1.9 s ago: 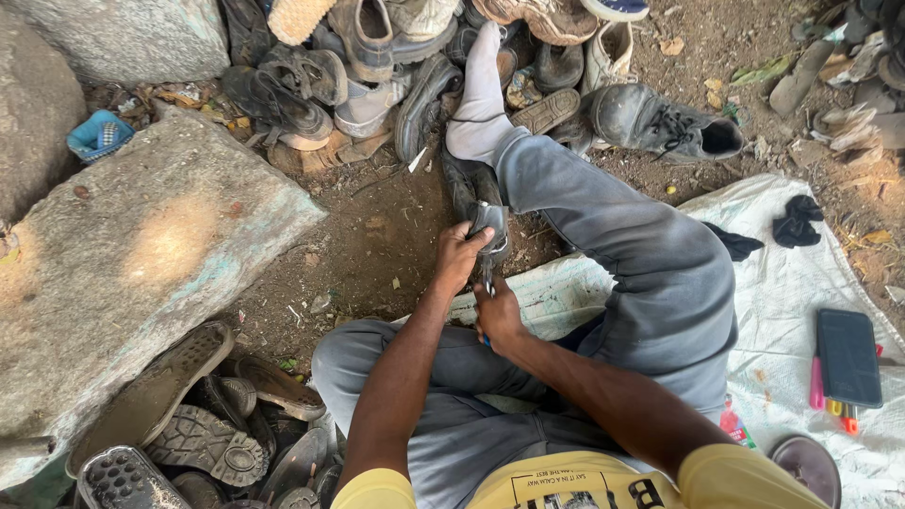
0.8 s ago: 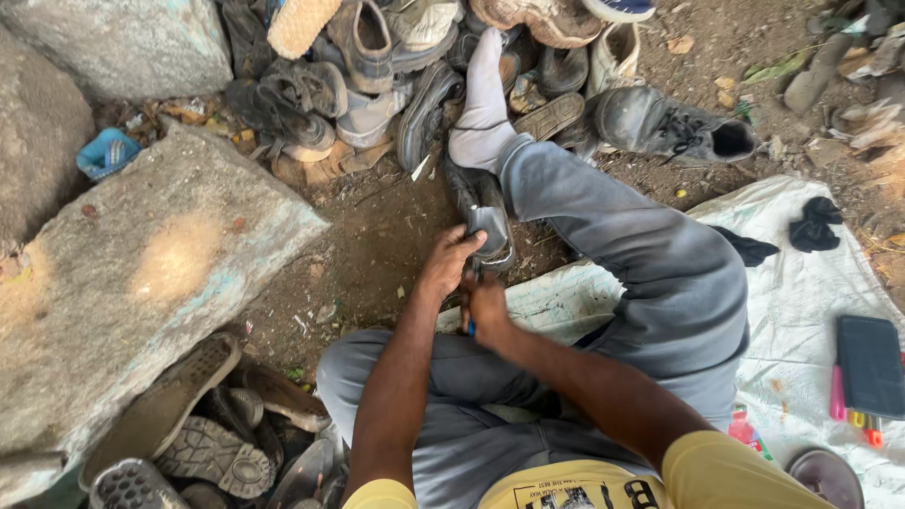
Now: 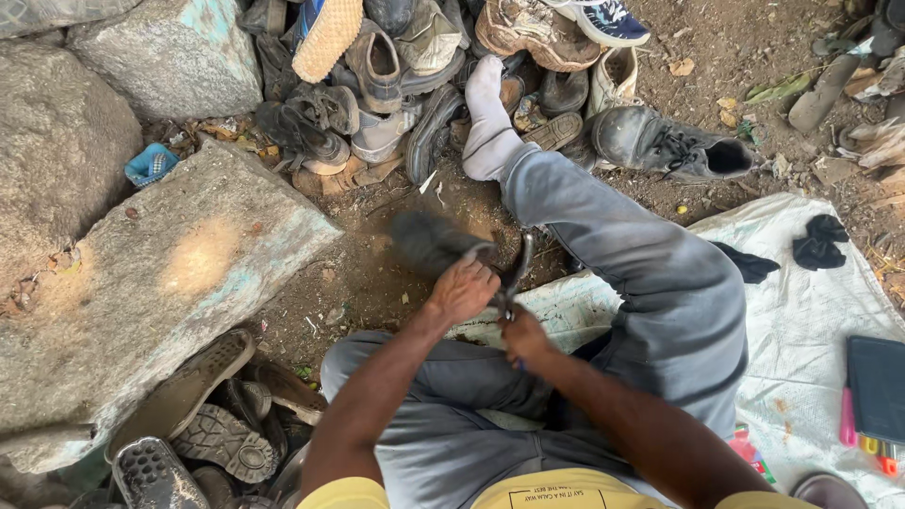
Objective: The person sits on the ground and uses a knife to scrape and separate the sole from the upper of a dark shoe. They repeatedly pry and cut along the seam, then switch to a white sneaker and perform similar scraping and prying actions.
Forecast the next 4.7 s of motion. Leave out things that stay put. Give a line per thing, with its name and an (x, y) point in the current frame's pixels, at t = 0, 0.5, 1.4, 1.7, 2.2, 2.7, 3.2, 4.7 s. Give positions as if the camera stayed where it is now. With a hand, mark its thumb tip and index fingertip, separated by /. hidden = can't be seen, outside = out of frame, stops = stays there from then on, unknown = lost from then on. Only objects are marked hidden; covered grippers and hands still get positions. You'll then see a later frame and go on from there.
knife with blue handle: (509, 314) (474, 251) (463, 272) (463, 288) (460, 289) (479, 254) (474, 250) (460, 314)
black shoe upper: (436, 246) (407, 277) (402, 276) (401, 283) (399, 272) (435, 244) (437, 255) (426, 245)
dark sole with grid heel: (518, 263) (446, 224) (447, 231) (452, 235) (451, 232) (454, 236) (454, 251) (457, 233)
left hand: (488, 285)/(484, 285) (457, 233)/(449, 238) (436, 231)/(435, 233) (426, 239)/(426, 237) (433, 223)/(433, 222) (468, 229)/(455, 224) (450, 228)/(439, 224) (422, 221)/(423, 220)
right hand: (502, 320)/(503, 313) (477, 262)/(478, 253) (464, 285)/(468, 274) (467, 305)/(474, 284) (460, 301)/(464, 287) (474, 266)/(477, 254) (479, 267)/(482, 265) (454, 321)/(458, 315)

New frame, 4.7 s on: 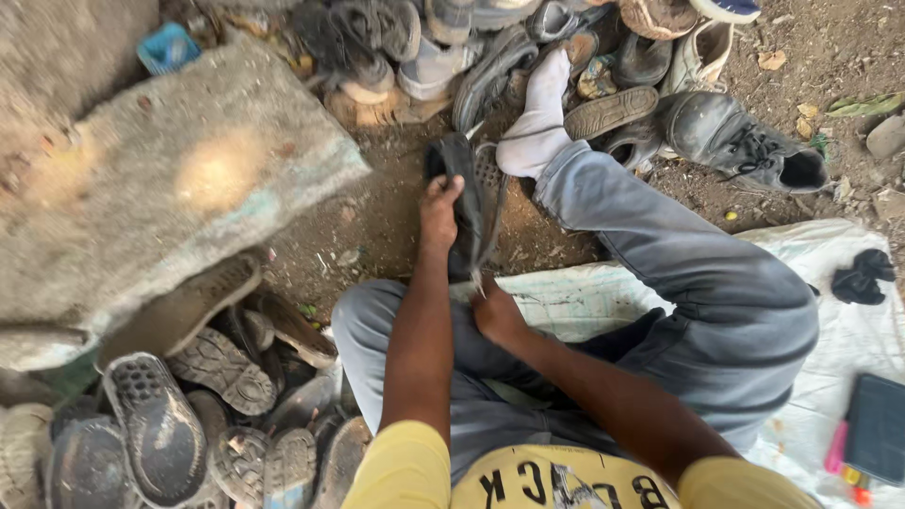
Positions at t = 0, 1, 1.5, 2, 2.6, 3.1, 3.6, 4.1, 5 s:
knife with blue handle: (479, 284) (498, 281) (527, 299) (526, 311) (533, 306) (520, 298) (502, 311) (510, 240) (485, 201)
black shoe upper: (455, 205) (475, 196) (494, 203) (499, 202) (502, 204) (500, 202) (474, 211) (428, 220) (423, 221)
dark sole with grid heel: (489, 198) (497, 204) (519, 229) (527, 220) (531, 225) (528, 225) (495, 218) stops
left hand: (457, 178)/(457, 177) (501, 241)/(486, 254) (526, 240)/(520, 259) (513, 234)/(511, 253) (508, 233)/(503, 254) (513, 237)/(507, 255) (481, 241)/(479, 253) (474, 199)/(448, 177) (457, 190)/(454, 188)
right hand: (473, 291)/(476, 285) (501, 288)/(498, 287) (525, 306)/(530, 308) (517, 320)/(514, 317) (528, 320)/(519, 317) (517, 296)/(513, 302) (499, 294)/(493, 292) (510, 247)/(513, 224) (485, 215)/(480, 187)

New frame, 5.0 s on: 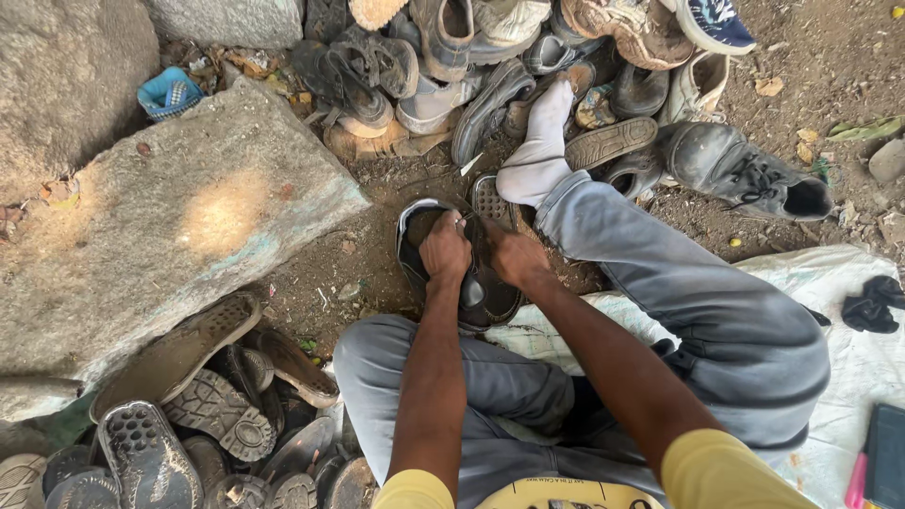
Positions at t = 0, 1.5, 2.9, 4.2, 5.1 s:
knife with blue handle: (491, 230) (496, 310) (487, 326) (633, 213) (710, 101)
black shoe upper: (428, 252) (426, 261) (403, 247) hidden outside
left hand: (462, 220)/(458, 218) (445, 228)/(413, 217) (412, 237)/(366, 216) (477, 243)/(464, 252) (472, 306)/(469, 282)
right hand: (491, 245)/(485, 216) (510, 324)/(518, 317) (499, 348)/(489, 321) (618, 248)/(628, 230) (701, 155)/(721, 121)

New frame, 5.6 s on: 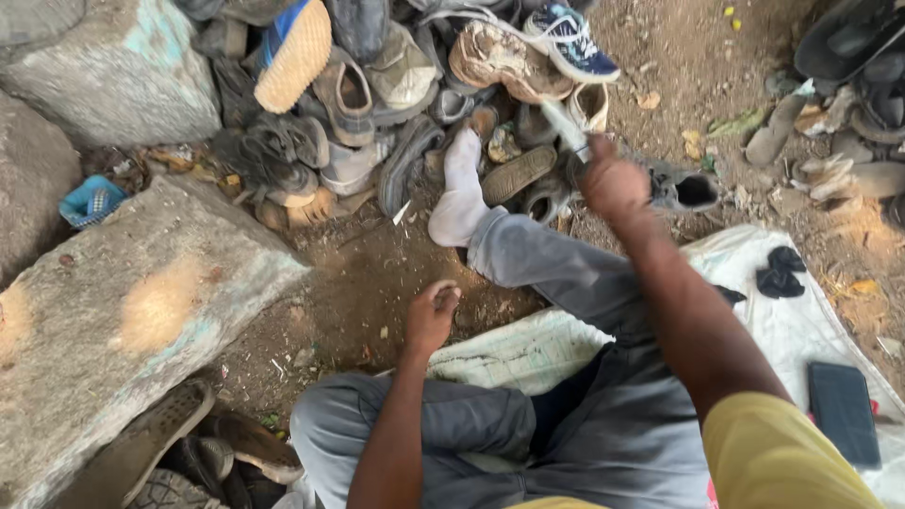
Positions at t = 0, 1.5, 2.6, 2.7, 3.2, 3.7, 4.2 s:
knife with blue handle: (570, 133) (459, 274) (444, 266) (438, 263) (453, 280) (440, 283) (448, 285)
small worn grey shoe with tan sole: (518, 174) (409, 274) (421, 253) (420, 254) (423, 250) stops
left hand: (457, 291)/(454, 285) (400, 288)/(390, 272) (422, 272)/(412, 256) (422, 274)/(412, 258) (427, 271)/(415, 259) stops
right hand: (574, 176)/(591, 133) (470, 290)/(470, 288) (450, 283)/(449, 262) (444, 283)/(439, 257) (462, 296)/(467, 300) (455, 302)/(449, 301) (462, 294)/(455, 291)

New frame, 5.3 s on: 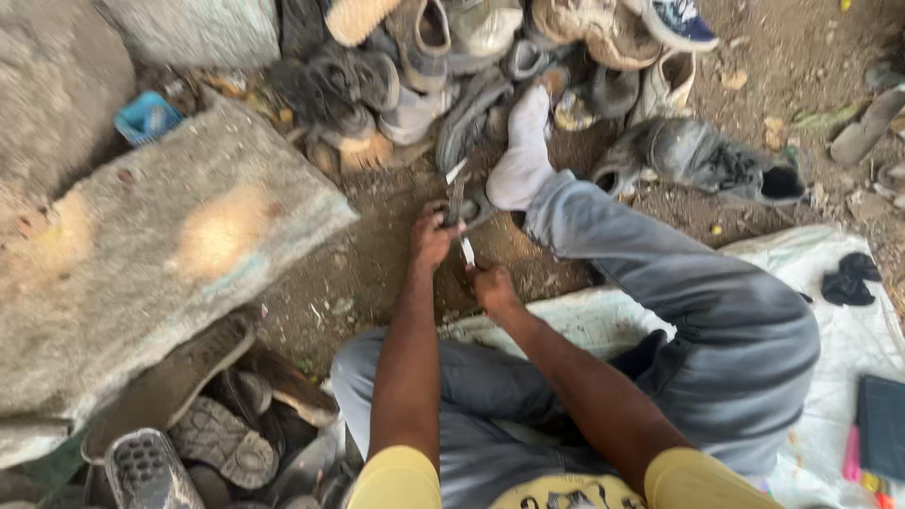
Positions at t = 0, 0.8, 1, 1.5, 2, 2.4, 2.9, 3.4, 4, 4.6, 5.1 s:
knife with blue handle: (468, 254) (459, 277) (476, 283) (504, 277) (503, 257) (504, 255) (501, 271) (496, 275) (497, 270) (505, 254) (494, 253)
small worn grey shoe with tan sole: (465, 211) (460, 218) (471, 220) (474, 213) (480, 212) (485, 217) (486, 212) (488, 218) (506, 220) (488, 230) (485, 226)
left hand: (462, 231)/(452, 215) (458, 236)/(449, 223) (475, 243)/(463, 231) (497, 245)/(493, 231) (498, 232)/(487, 236) (498, 233)/(494, 235) (499, 224)/(499, 223) (495, 222)/(495, 224) (496, 241)/(496, 226) (479, 240)/(477, 233) (475, 231)/(464, 225)
right hand: (467, 269)/(464, 268) (461, 299)/(464, 302) (481, 304)/(483, 290) (512, 294)/(511, 291) (502, 269)/(505, 253) (502, 266)/(505, 255) (497, 291)/(508, 267) (493, 291)/(502, 270) (490, 280)/(496, 261) (514, 269)/(511, 254) (510, 259)/(506, 255)

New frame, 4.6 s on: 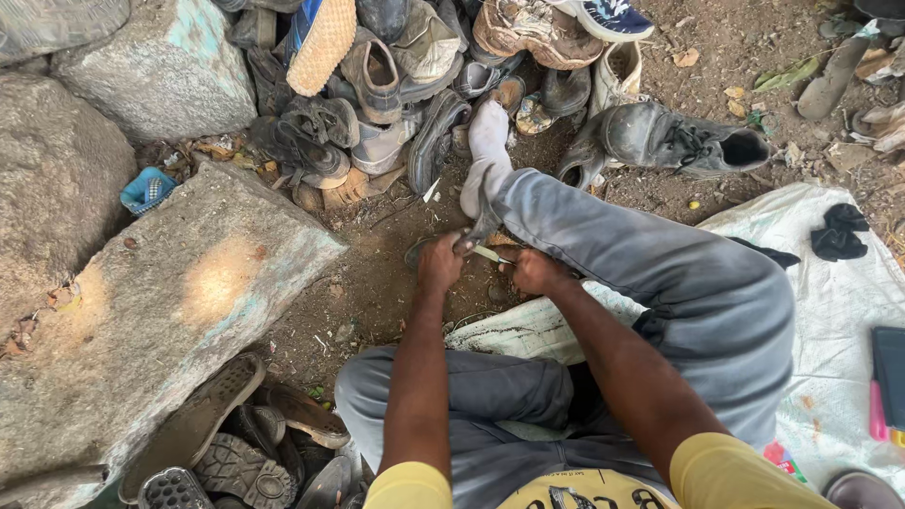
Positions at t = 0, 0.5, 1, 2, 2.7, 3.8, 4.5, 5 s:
knife with blue handle: (492, 254) (486, 255) (475, 258) (454, 270) (489, 264) (480, 282) (481, 285) (480, 294)
small worn grey shoe with tan sole: (474, 233) (472, 230) (458, 207) (440, 217) (440, 222) (443, 219) (442, 224) (445, 231)
left hand: (466, 245)/(464, 239) (462, 237)/(452, 233) (455, 233)/(448, 232) (436, 224)/(433, 220) (469, 255)/(457, 254) (460, 249)/(459, 252) stops
right hand: (502, 268)/(499, 254) (501, 259)/(498, 255) (482, 287)/(486, 268) (462, 293)/(464, 275) (503, 268)/(501, 268) (489, 291)/(489, 289) (488, 305)/(489, 286) (483, 319)/(491, 301)

